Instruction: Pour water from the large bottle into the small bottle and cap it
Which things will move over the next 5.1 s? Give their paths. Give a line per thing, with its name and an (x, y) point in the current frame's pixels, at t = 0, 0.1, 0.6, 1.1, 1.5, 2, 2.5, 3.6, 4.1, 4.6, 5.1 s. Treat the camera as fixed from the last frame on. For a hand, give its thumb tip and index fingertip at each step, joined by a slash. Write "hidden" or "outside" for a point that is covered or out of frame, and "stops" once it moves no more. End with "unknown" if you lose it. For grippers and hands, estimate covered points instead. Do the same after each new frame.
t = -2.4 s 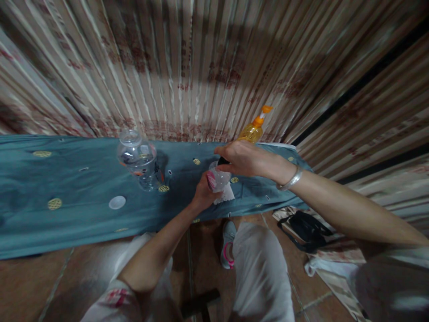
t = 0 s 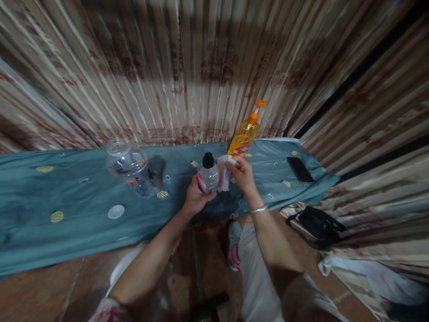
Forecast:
black pump cap: (208, 160) (207, 160) (206, 160) (214, 163) (211, 160) (218, 162) (212, 153) (208, 156) (210, 158) (208, 164) (201, 162)
white tissue: (225, 171) (224, 166) (220, 179) (222, 171) (216, 178) (222, 182) (218, 171) (216, 170) (221, 177) (223, 180) (218, 179)
left hand: (216, 193)/(204, 176) (216, 193)/(203, 176) (214, 195)/(203, 177) (216, 195)/(206, 177) (218, 193)/(205, 176) (214, 190)/(207, 176) (212, 186)/(205, 179) (215, 190)/(205, 169) (218, 187)/(206, 165) (219, 190)/(208, 166) (220, 187)/(205, 169)
right hand: (224, 161)/(227, 165) (225, 158)/(228, 161) (219, 174)/(216, 167) (212, 161)/(215, 160) (219, 185)/(214, 178) (225, 183)/(219, 175) (215, 187)/(214, 168) (216, 187)/(214, 168) (221, 188)/(218, 172) (222, 185)/(218, 173) (217, 181)/(213, 173)

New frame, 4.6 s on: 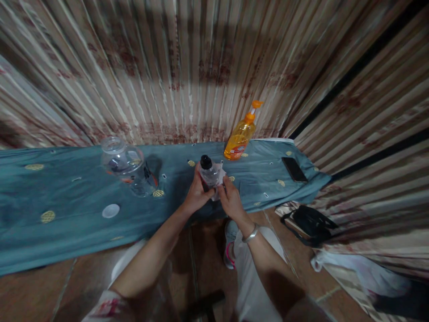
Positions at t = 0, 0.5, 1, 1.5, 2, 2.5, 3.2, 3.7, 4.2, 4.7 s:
small clear bottle with pink label: (210, 175) (205, 173) (195, 171) (194, 170) (210, 168) (240, 154) (241, 153) (242, 155) (240, 163) (240, 163)
black pump cap: (206, 162) (198, 160) (180, 157) (182, 156) (204, 147) (246, 134) (248, 136) (251, 137) (254, 140) (254, 140)
white tissue: (220, 178) (215, 178) (211, 191) (213, 192) (215, 195) stops
white screw cap: (111, 211) (111, 211) (111, 211) (111, 211) (111, 211) (111, 211) (111, 211) (111, 211) (108, 216) (120, 211)
left hand: (216, 189)/(205, 165) (217, 185)/(202, 168) (209, 181)/(191, 166) (206, 179)/(187, 164) (227, 182)/(215, 162) (245, 167)/(239, 148) (241, 163)/(238, 147) (230, 178)/(223, 159) (120, 215)/(112, 206) (126, 213)/(123, 206)
right hand: (219, 184)/(215, 172) (214, 180)/(211, 172) (211, 178)/(209, 183) (214, 183)/(216, 185) (212, 195)/(215, 165) (228, 172)/(237, 163) (230, 164)/(241, 159) (230, 167)/(245, 157) (243, 175)/(242, 177) (169, 212)/(165, 211)

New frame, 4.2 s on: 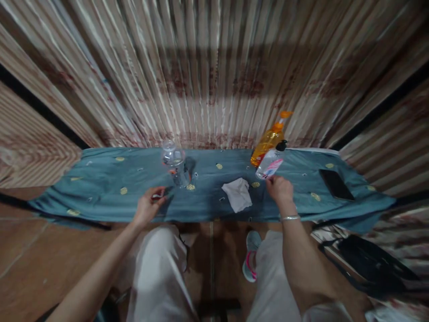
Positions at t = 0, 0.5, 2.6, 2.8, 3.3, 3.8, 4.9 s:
large clear plastic bottle: (175, 164) (175, 164) (185, 161) stops
white screw cap: (157, 196) (163, 195) (184, 146) stops
left hand: (164, 196)/(160, 189) (168, 196)/(166, 191) (193, 171)/(178, 155) stops
right hand: (268, 181)/(268, 183) (198, 200)/(195, 199) (180, 153)/(182, 142) (185, 153)/(182, 147) (187, 151)/(182, 147) (182, 154)/(185, 147) (177, 154)/(183, 144)

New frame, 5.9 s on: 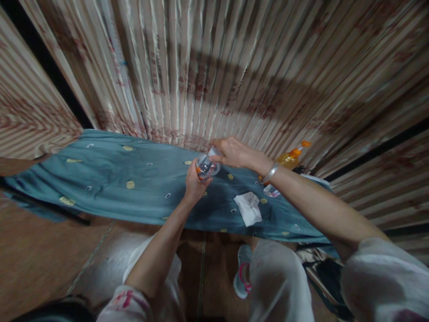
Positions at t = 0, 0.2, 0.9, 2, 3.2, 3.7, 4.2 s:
white tissue: (248, 207) (248, 207) (246, 200) (236, 170) (241, 184) (241, 187) (243, 188)
large clear plastic bottle: (206, 167) (210, 168) (213, 173) hidden (218, 174) (221, 173) (226, 175)
white screw cap: (214, 152) (214, 152) (215, 151) hidden (221, 152) (222, 149) (227, 152)
left hand: (210, 179)/(199, 159) (212, 180)/(201, 159) (220, 181)/(207, 164) unknown
right hand: (209, 158)/(212, 150) (207, 149)/(219, 149) (245, 207)/(244, 199) (230, 183)/(223, 172) (235, 177)/(229, 175) (235, 190)/(231, 179) (236, 190)/(234, 179)

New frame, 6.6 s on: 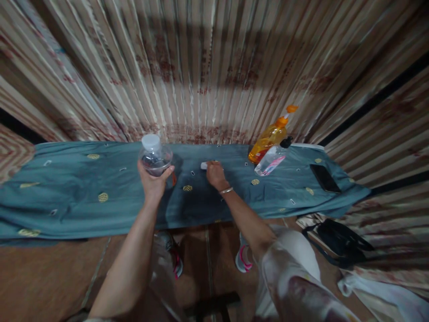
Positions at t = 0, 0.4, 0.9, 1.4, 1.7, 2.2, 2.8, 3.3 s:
white tissue: hidden (228, 188) (222, 155) (250, 181) (249, 192) (211, 184) (215, 185) (215, 185)
white screw cap: (151, 141) (142, 145) (144, 140) (144, 139) (144, 138) (144, 138) (144, 138) hidden

